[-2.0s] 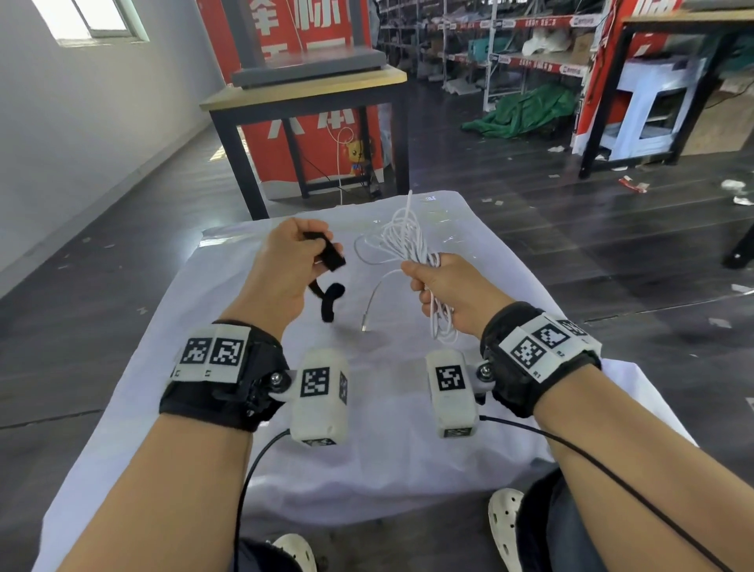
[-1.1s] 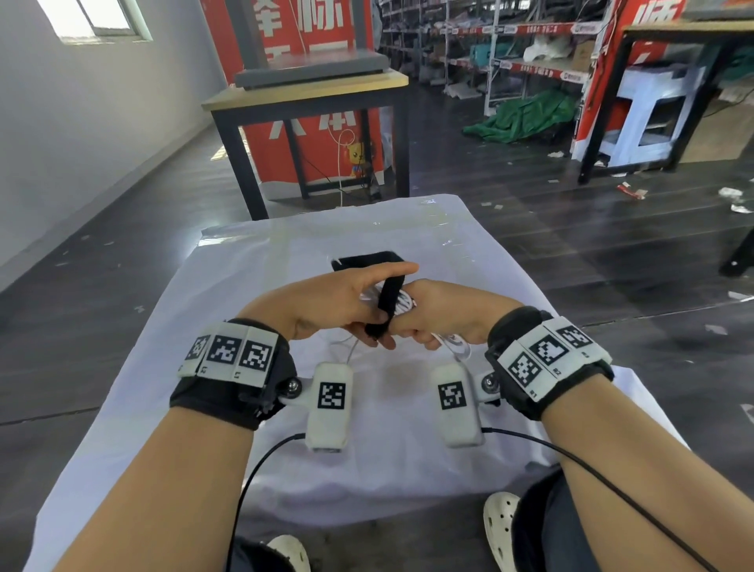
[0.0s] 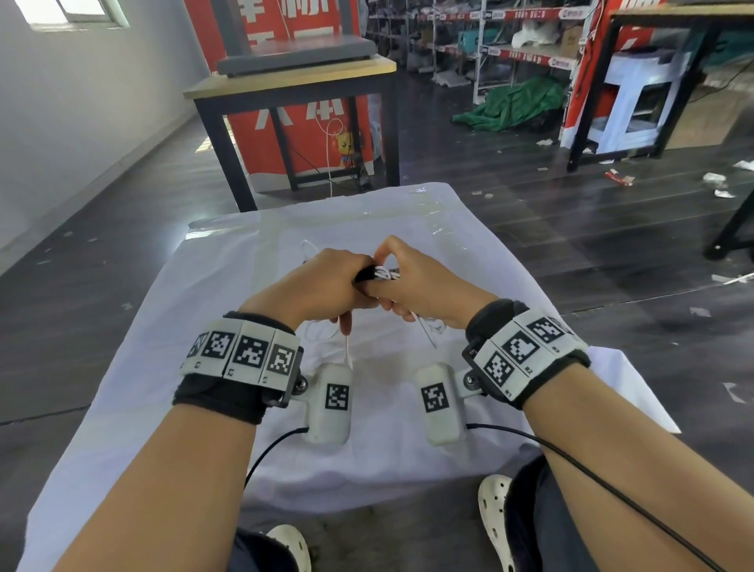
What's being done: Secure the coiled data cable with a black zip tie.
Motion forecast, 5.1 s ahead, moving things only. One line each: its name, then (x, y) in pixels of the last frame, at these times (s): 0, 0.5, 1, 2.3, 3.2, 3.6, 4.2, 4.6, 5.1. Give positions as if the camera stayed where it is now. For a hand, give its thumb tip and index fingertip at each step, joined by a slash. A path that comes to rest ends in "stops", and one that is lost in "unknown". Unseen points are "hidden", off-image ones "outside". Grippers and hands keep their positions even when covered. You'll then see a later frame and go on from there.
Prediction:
coiled white data cable: (385, 274) (387, 266) (393, 257) (407, 256) (398, 232) (392, 233) (388, 263) (363, 305) (378, 278)
black strap tie: (365, 275) (368, 268) (364, 286) (378, 285) (375, 274) (376, 280) (342, 258) (359, 274) (363, 290)
left hand: (379, 295)/(378, 292) (361, 280)/(368, 269) (355, 262)/(373, 248) (380, 263)/(379, 257) (384, 270)/(386, 274) (382, 281)/(383, 291) (358, 222)/(373, 237) (344, 214)/(358, 212) (364, 253)/(350, 267)
right hand: (358, 281)/(373, 266) (360, 272)/(372, 273) (367, 258)/(374, 276) (383, 253)/(396, 266) (395, 233)/(409, 248) (398, 241)/(407, 256) (368, 267)/(375, 283) (349, 320)/(371, 322) (369, 288)/(384, 299)

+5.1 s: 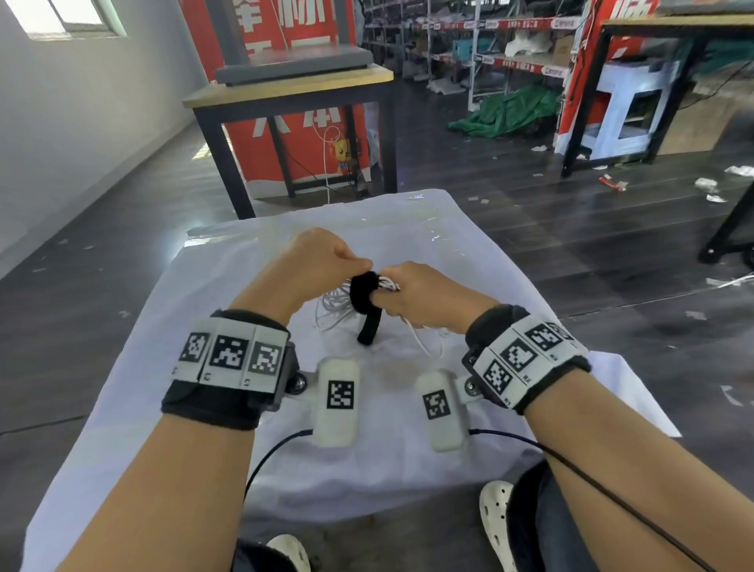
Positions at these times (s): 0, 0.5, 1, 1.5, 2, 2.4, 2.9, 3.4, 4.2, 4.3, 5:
coiled white data cable: (379, 285) (385, 283) (376, 291) (378, 282) (376, 280) (381, 250) (398, 235) (402, 235) (396, 254) (395, 259) (351, 297)
black strap tie: (365, 297) (375, 264) (368, 264) (369, 261) (363, 274) (391, 269) (394, 260) (390, 276) (351, 269) (352, 268) (363, 270)
left hand: (366, 260)/(352, 274) (383, 245)/(379, 250) (370, 227)/(369, 229) (362, 243)/(361, 244) (364, 252)/(366, 249) (347, 211)/(365, 206) (385, 261)/(393, 249) (393, 275)/(395, 285) (374, 240)/(376, 250) (375, 239)/(377, 247) (365, 201)/(383, 207)
right hand: (371, 295)/(386, 306) (374, 289)/(386, 307) (364, 298)/(370, 304) (357, 285)/(365, 289) (355, 287)/(361, 285) (384, 242)/(404, 263) (406, 226)/(409, 252) (412, 224)/(419, 249) (383, 257)/(389, 270) (378, 271)/(384, 275) (352, 275)/(360, 302)

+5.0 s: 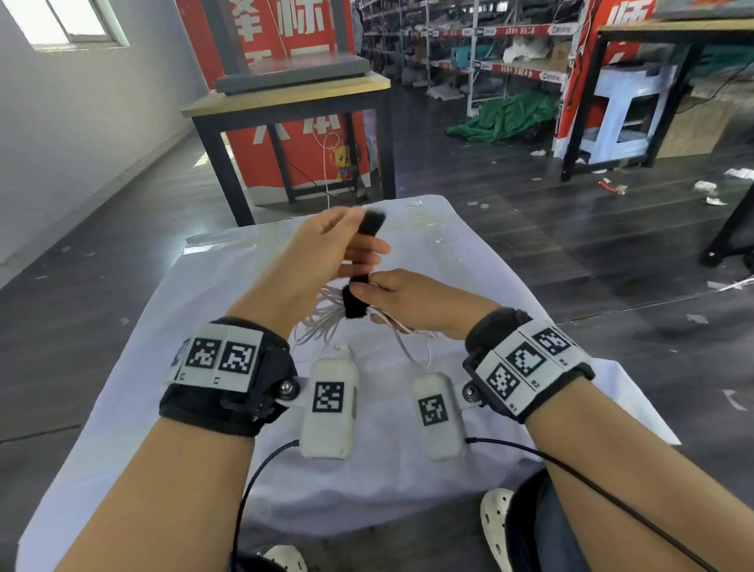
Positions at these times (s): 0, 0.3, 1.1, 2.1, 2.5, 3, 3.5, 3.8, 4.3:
coiled white data cable: (346, 304) (398, 274) (376, 244) (378, 263) (388, 268) (355, 271) (331, 249) (352, 248) (366, 257)
black strap tie: (358, 277) (386, 270) (385, 259) (355, 256) (371, 276) (356, 267) (325, 247) (343, 257) (357, 259)
left hand: (359, 209)/(378, 214) (360, 239)/(376, 253) (392, 267)/(394, 276) (361, 225)/(364, 253) (365, 255)/(386, 251) (374, 284)/(365, 259) (353, 249)/(325, 239) (363, 264)/(341, 238) (357, 262)/(341, 211)
right hand: (348, 282)/(356, 310) (392, 242)/(389, 275) (391, 227)/(392, 265) (349, 272)/(350, 263) (362, 270)/(380, 288) (392, 224)/(385, 239) (398, 240)/(390, 239) (378, 237)/(413, 192) (377, 262)/(383, 260)

